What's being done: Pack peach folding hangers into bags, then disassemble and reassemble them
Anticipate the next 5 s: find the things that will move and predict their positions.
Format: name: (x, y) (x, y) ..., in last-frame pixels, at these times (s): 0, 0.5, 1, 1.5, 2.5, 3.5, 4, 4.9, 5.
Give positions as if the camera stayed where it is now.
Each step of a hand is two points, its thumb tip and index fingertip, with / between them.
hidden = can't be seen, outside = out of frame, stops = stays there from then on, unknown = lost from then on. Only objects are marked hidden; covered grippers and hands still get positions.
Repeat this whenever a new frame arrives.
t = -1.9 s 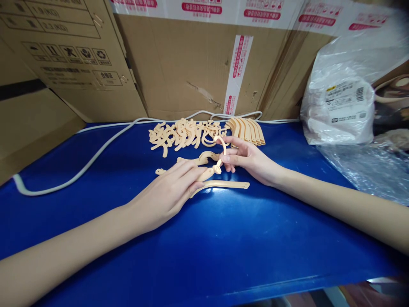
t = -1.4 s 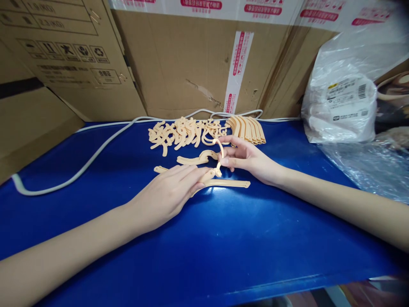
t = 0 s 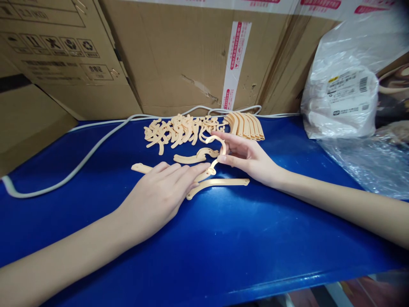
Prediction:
peach hanger hook: (224, 148) (223, 150) (222, 151) (221, 153) (182, 143) (201, 157) (193, 150) (196, 152) (196, 153)
peach curved hanger arm: (174, 175) (174, 176) (175, 177) (175, 179) (163, 199) (164, 205) (159, 209) stops
left hand: (192, 181)/(206, 168) (196, 183)/(205, 173) (194, 179)/(200, 170) (196, 180)/(202, 176) (192, 169)/(189, 177) (202, 176)/(201, 179) (201, 176)/(192, 178) (200, 174)/(195, 181) (199, 175)/(195, 181)
right hand: (217, 160)/(207, 135) (217, 159)/(205, 137) (217, 159)/(205, 139) (216, 162)/(205, 138) (214, 175)/(209, 179) (208, 189)/(207, 182) (207, 190)/(204, 181) (208, 189)/(207, 183) (208, 188)/(207, 183)

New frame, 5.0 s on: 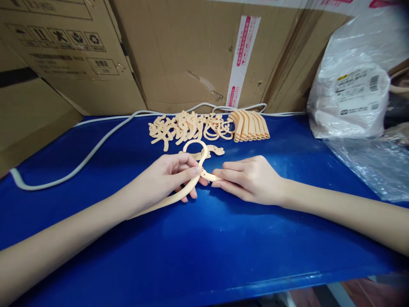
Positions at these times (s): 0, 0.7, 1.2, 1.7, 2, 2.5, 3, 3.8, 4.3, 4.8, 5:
peach hanger hook: (204, 148) (210, 158) (217, 161) (219, 160) (217, 157) (215, 161) (214, 157) (223, 143) (223, 150) (223, 154) (223, 154)
peach curved hanger arm: (168, 201) (160, 186) (165, 185) (165, 184) (164, 184) (164, 185) (171, 184) (224, 173) (223, 170) stops
peach curved hanger arm: (227, 179) (228, 178) (233, 170) (232, 164) (232, 152) (221, 151) (217, 146) (226, 137) (226, 145) (227, 148) (226, 149)
small peach hanger end clip: (215, 149) (215, 149) (215, 149) (215, 149) (215, 149) (215, 149) (215, 149) (215, 149) (201, 155) (191, 158) (191, 158)
left hand: (206, 170)/(202, 176) (197, 177)/(193, 186) (206, 186)/(196, 189) (207, 187)/(201, 187) (207, 183)/(200, 183) (208, 186)/(201, 184) (207, 189)/(202, 182) (204, 181)/(205, 163) (206, 184)/(196, 158) (192, 172)/(191, 159) (188, 170)/(191, 159)
right hand: (216, 183)/(213, 179) (213, 188)/(215, 182) (211, 193)/(222, 165) (217, 179)/(219, 161) (220, 177)/(214, 171) (218, 171)/(210, 162) (219, 164)/(215, 169) (234, 150)/(237, 150) (227, 152)/(230, 143) (231, 151)/(222, 147) (231, 151)/(223, 147)

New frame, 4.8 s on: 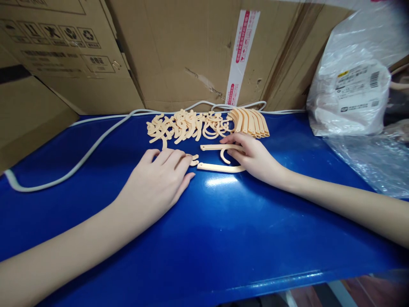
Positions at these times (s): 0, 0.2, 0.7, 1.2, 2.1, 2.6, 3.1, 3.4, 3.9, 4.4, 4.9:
peach hanger hook: (223, 153) (223, 153) (216, 146) (222, 154) (226, 145) (226, 144) (229, 143) (227, 144) (223, 149) (220, 151) (219, 154)
peach curved hanger arm: (224, 169) (223, 168) (222, 170) (221, 177) stops
peach curved hanger arm: (226, 147) (225, 148) (218, 142) (224, 151) (230, 137) (228, 137) (231, 134) (230, 135) (227, 141) (224, 146) (222, 150)
small peach hanger end clip: (190, 158) (190, 158) (190, 159) (195, 166) (196, 174) (196, 173) (193, 179) stops
left hand: (191, 172)/(190, 158) (187, 170)/(190, 158) (178, 166)/(189, 160) (185, 164)/(197, 159) (200, 176)/(198, 181) (197, 175)/(192, 186) (207, 184)/(187, 186) (207, 186)/(187, 185) (208, 186)/(188, 179) (206, 182)/(185, 180) (200, 181)/(188, 182)
right hand: (231, 150)/(221, 146) (231, 150)/(223, 146) (213, 170)/(217, 169) (213, 183)/(214, 175) (214, 183)/(211, 171) (214, 182)/(212, 171) (216, 181)/(211, 169) (216, 182)/(215, 172) (217, 182)/(213, 176) (215, 181)/(213, 178) (214, 183)/(212, 182)

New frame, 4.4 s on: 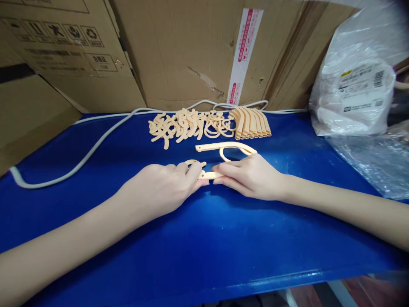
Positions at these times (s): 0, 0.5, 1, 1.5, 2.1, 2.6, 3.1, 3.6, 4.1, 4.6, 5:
peach hanger hook: (222, 150) (221, 153) (222, 150) (223, 149) (222, 151) (221, 154) (223, 153) (223, 150) (222, 144) (216, 144) (220, 135)
peach curved hanger arm: (226, 145) (224, 149) (226, 145) (227, 143) (226, 145) (225, 151) (226, 150) (228, 146) (227, 137) (220, 137) (226, 129)
left hand: (208, 181)/(188, 178) (203, 180)/(190, 181) (203, 181)/(192, 178) (204, 178)/(193, 178) (202, 178)/(188, 180) (203, 178)/(185, 181) (202, 178)/(188, 180) (205, 178)/(188, 181) (205, 181)/(191, 189) (202, 174)/(191, 187) (197, 174)/(192, 180)
right hand: (217, 180)/(214, 176) (216, 182)/(214, 180) (217, 182)/(215, 179) (218, 182)/(215, 178) (217, 182)/(213, 178) (217, 181)/(217, 183) (217, 179)/(217, 182) (217, 180)/(218, 183) (218, 184)/(213, 178) (219, 172)/(221, 169) (228, 148)/(224, 151)

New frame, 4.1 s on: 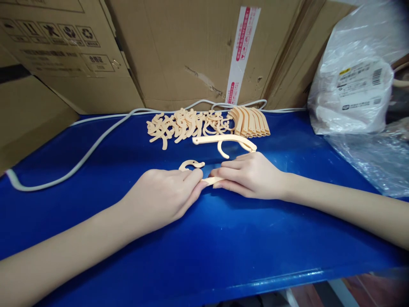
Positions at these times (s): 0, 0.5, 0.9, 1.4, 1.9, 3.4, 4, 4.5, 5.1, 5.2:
peach hanger hook: (220, 144) (214, 144) (219, 135) (219, 140) (217, 146) (219, 139) (217, 141) (214, 165) (214, 169) (214, 169)
peach curved hanger arm: (224, 177) (220, 171) (223, 171) (229, 181) (214, 200) (211, 195) (215, 184) (215, 188) (219, 191) (219, 192)
peach curved hanger arm: (225, 137) (218, 137) (224, 129) (222, 134) (222, 140) (224, 132) (222, 136) (213, 158) (216, 165) (218, 166)
small peach hanger end clip: hidden hidden hidden hidden (206, 165) (211, 176) hidden hidden hidden hidden
left hand: (203, 182)/(190, 190) (201, 174)/(190, 187) (195, 175)/(191, 181) (201, 196)/(198, 196) (193, 181)/(206, 181) (213, 206)/(218, 183) (205, 185)/(210, 183) (202, 189)/(212, 182) (201, 190)/(216, 186) (198, 188)/(216, 186)
right hand: (217, 185)/(212, 179) (217, 172)/(220, 170) (227, 148)/(222, 151) (227, 148)/(220, 147) (226, 150)/(216, 152) (228, 148)/(220, 150) (224, 150)/(220, 152) (219, 164)/(212, 159) (217, 164)/(206, 153) (219, 160)/(204, 154)

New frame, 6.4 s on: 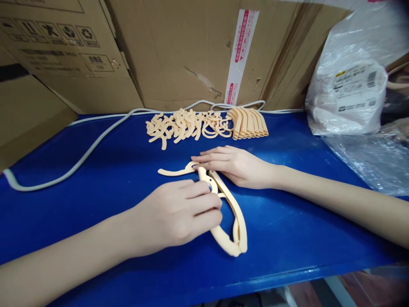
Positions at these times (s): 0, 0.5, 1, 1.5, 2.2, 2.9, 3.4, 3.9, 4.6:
peach hanger hook: (224, 197) (209, 183) (201, 174) (198, 176) (194, 171) (193, 169) hidden hidden hidden
peach curved hanger arm: (213, 223) (190, 199) (175, 173) (174, 175) (172, 166) (173, 162) hidden hidden hidden
peach curved hanger arm: (233, 203) (216, 191) (200, 186) (195, 188) (194, 182) (196, 185) (202, 182) (193, 175) (195, 174)
small peach hanger end clip: (208, 182) (204, 166) (200, 162) (199, 163) (195, 155) (189, 151) (189, 151) (192, 150) (198, 150)
small peach hanger end clip: (186, 170) (205, 164) (222, 158) (242, 168) (223, 163) (219, 168) (222, 156) (224, 150) (225, 154)
left hand: (214, 211)/(213, 219) (194, 181)/(198, 197) (188, 176)/(188, 179) (191, 167)/(190, 168) (182, 161)/(187, 163) (179, 159)/(181, 159) (208, 180)/(196, 170) (198, 177)/(192, 184) (202, 176)/(193, 181)
right hand: (215, 170)/(192, 169) (213, 164)/(213, 162) (235, 164)/(242, 169) (265, 173)/(263, 185) (225, 169)/(224, 171) (221, 170)/(214, 172) (222, 160)/(218, 160) (222, 150)/(224, 158) (215, 163)/(217, 156)

